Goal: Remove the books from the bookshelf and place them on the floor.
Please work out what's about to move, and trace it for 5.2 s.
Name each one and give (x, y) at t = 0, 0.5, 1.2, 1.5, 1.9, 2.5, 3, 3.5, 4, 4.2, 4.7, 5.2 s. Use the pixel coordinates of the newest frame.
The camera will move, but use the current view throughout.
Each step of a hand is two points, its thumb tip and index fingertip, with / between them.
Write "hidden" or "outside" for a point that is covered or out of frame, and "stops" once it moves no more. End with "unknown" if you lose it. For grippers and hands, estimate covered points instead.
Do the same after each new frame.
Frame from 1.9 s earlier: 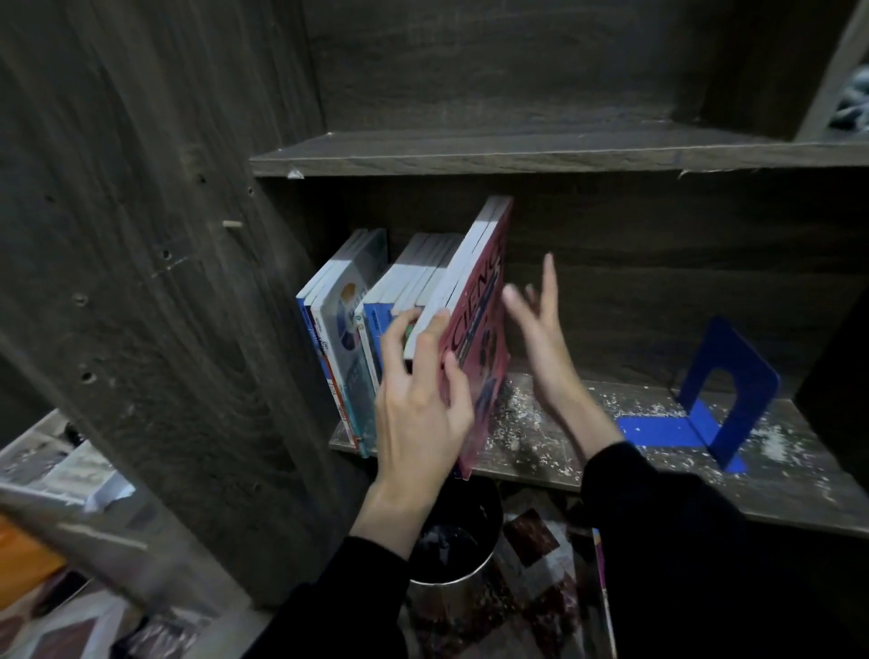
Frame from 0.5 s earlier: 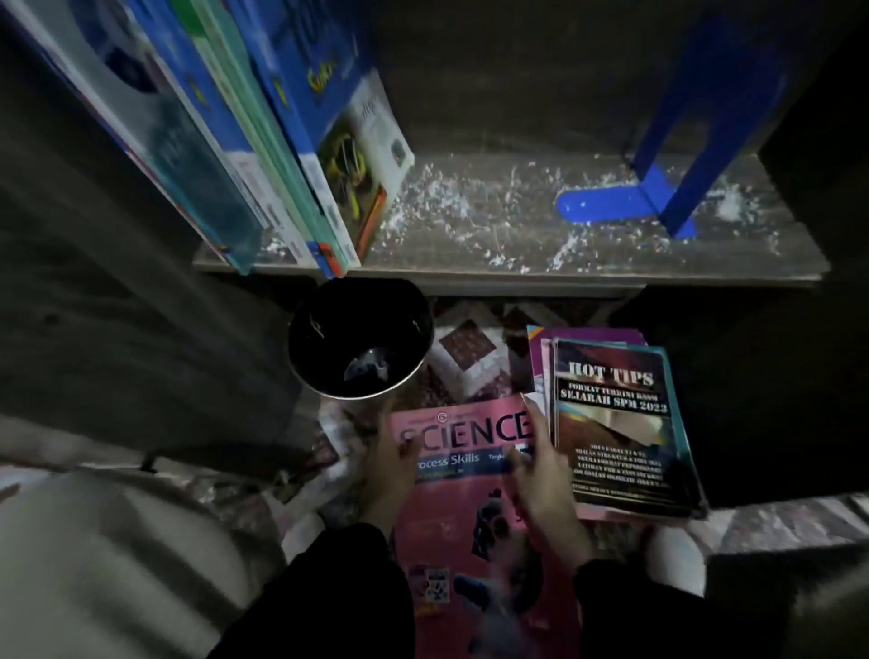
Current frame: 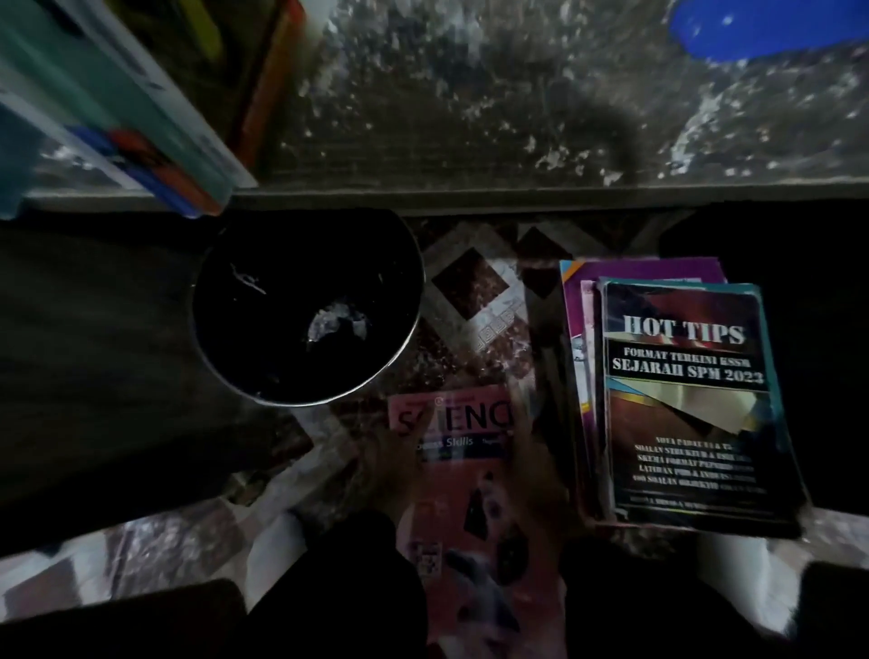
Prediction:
pink Science books: (509, 644) (474, 471) hidden hidden hidden hidden hidden hidden hidden hidden hidden hidden
book bunch with blue Fokus Biologi cover: (163, 95) (163, 95) (163, 95) (163, 95) (163, 95) (163, 95) (163, 95) (163, 95) (163, 95) (163, 95) outside outside

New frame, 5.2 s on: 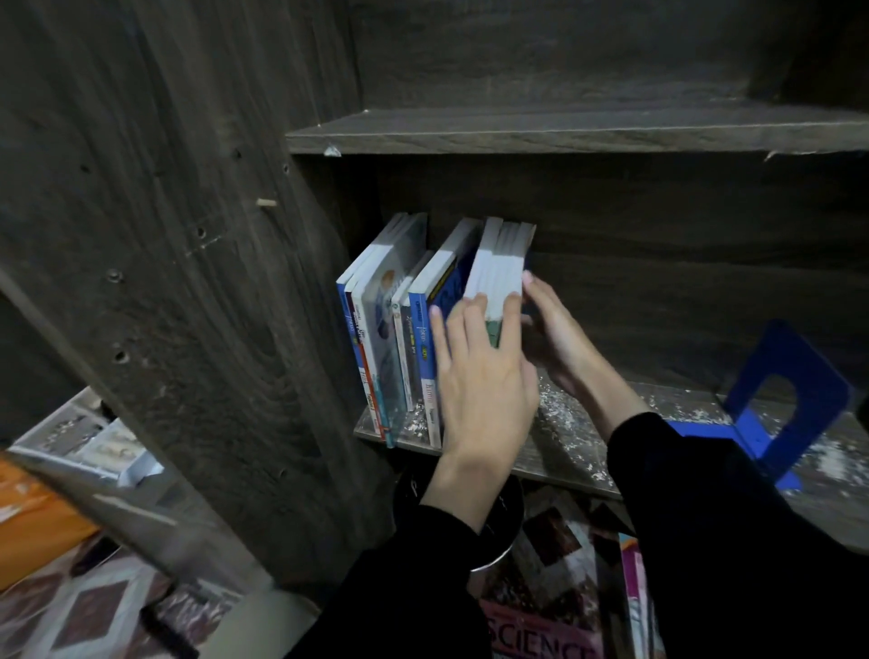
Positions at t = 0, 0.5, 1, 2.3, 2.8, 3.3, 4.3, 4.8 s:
book bunch with blue Fokus Biologi cover: (500, 310) (499, 313) (511, 346) outside outside outside (500, 608) (500, 608)
left hand: (517, 357)/(507, 298) (518, 348)/(501, 279) (509, 396)/(491, 350) (513, 644)/(518, 615) (503, 646)/(514, 614) (511, 627)/(509, 606) (534, 518)/(534, 521) (378, 331)/(386, 278)
right hand: (515, 272)/(509, 273) (523, 274)/(511, 274) (555, 281)/(520, 291) (605, 654)/(626, 580) outside/(600, 608) (558, 652)/(581, 618) (563, 526)/(548, 520) (394, 327)/(424, 240)

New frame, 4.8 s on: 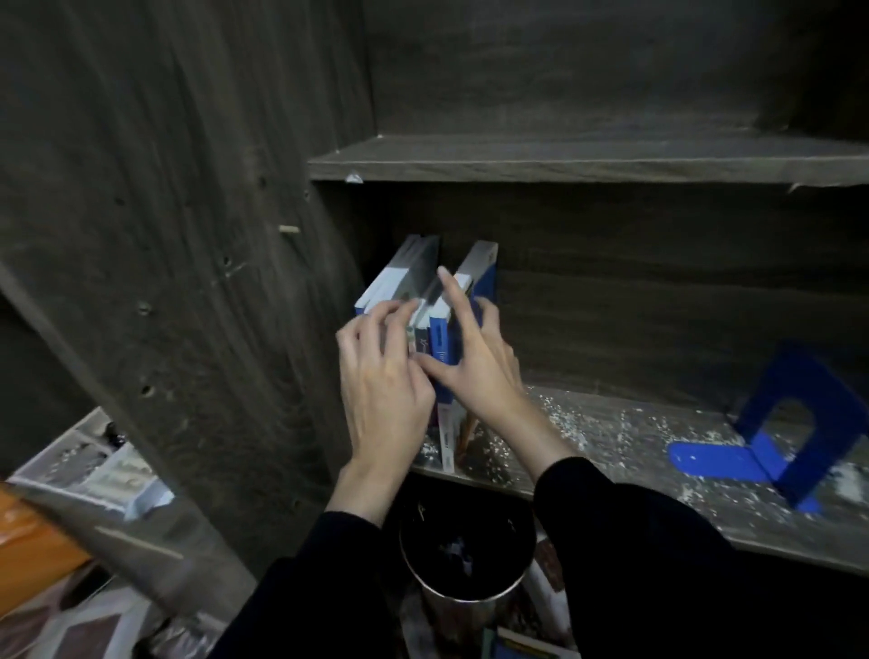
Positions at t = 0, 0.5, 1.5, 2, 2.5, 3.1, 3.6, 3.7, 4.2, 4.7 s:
blue Fokus Kimia book: (462, 340) (494, 352) (536, 560) outside outside (535, 635) stops
small book bunch with purple and green novel: (422, 323) (422, 323) (422, 323) (422, 323) (422, 323) (422, 323) (422, 323) (422, 323) (422, 323) (444, 349)
left hand: (399, 357)/(406, 302) (415, 360)/(413, 304) (477, 516)/(430, 420) outside outside outside (413, 360)/(395, 310) (414, 347)/(379, 282) (395, 346)/(374, 282) (437, 387)/(431, 328)
right hand: (411, 352)/(442, 264) (485, 360)/(502, 289) (555, 489)/(585, 406) outside outside outside (480, 374)/(470, 341) (465, 364)/(459, 322) (413, 360)/(420, 293) (455, 364)/(422, 310)

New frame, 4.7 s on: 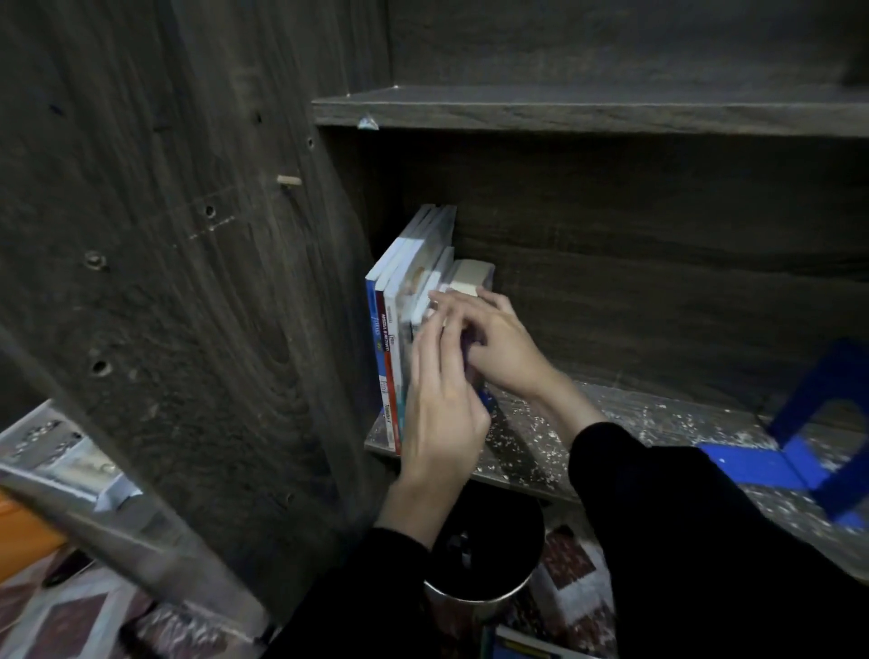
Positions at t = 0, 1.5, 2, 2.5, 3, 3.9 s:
small book bunch with purple and green novel: (459, 333) (445, 342) (497, 389) (530, 392) (647, 623) outside
left hand: (454, 375)/(449, 308) (471, 374)/(446, 327) (481, 353)/(448, 308) (480, 317)/(458, 284) (643, 569)/(602, 473) outside
right hand: (471, 349)/(437, 288) (481, 336)/(443, 273) (493, 345)/(490, 273) (530, 350)/(521, 303) (640, 543)/(635, 488) outside

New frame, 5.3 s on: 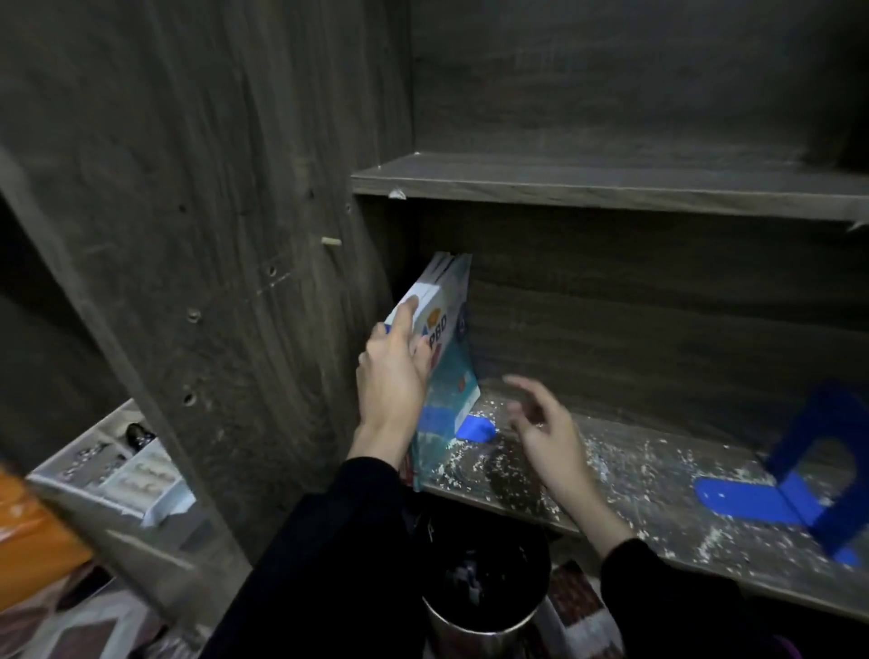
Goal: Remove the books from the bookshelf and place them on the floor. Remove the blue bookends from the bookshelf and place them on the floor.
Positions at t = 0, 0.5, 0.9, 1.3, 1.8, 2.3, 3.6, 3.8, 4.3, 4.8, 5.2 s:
book bunch with teal PBD Plus cover: (437, 360) (438, 361) (438, 373) (520, 464) outside outside outside outside outside stops
left hand: (419, 335)/(410, 292) (419, 392)/(418, 350) (404, 397)/(393, 361) (503, 372)/(444, 304) (591, 520)/(605, 514) outside outside/(706, 658) outside/(712, 629) outside (765, 570)/(768, 554) (864, 399)/outside
right hand: (510, 413)/(497, 379) (465, 330)/(479, 241) (471, 344)/(451, 274) (602, 396)/(580, 303) (709, 588)/(709, 534) outside outside outside outside outside outside

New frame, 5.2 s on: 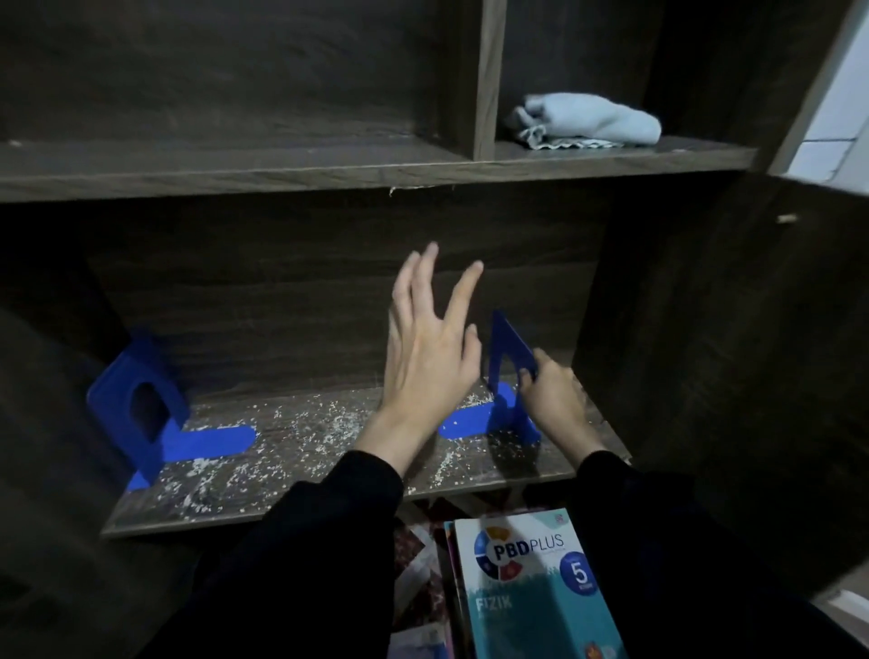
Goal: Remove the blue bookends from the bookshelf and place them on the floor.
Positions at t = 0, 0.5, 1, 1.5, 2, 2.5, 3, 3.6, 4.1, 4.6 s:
blue metal bookend: (505, 385) (501, 375) (501, 372) (498, 368) (500, 369) (406, 465) outside outside outside outside
left hand: (464, 326)/(465, 262) (437, 281)/(437, 176) (430, 282)/(439, 175) (430, 284)/(439, 174) (429, 287)/(437, 183) (415, 417)/(417, 353) outside outside outside (230, 591)/(240, 591)
right hand: (522, 369)/(526, 361) (530, 370)/(525, 348) (533, 402)/(523, 365) (528, 406)/(512, 375) (540, 377)/(529, 360) (443, 409)/(430, 407) outside outside outside (294, 586)/(272, 587)

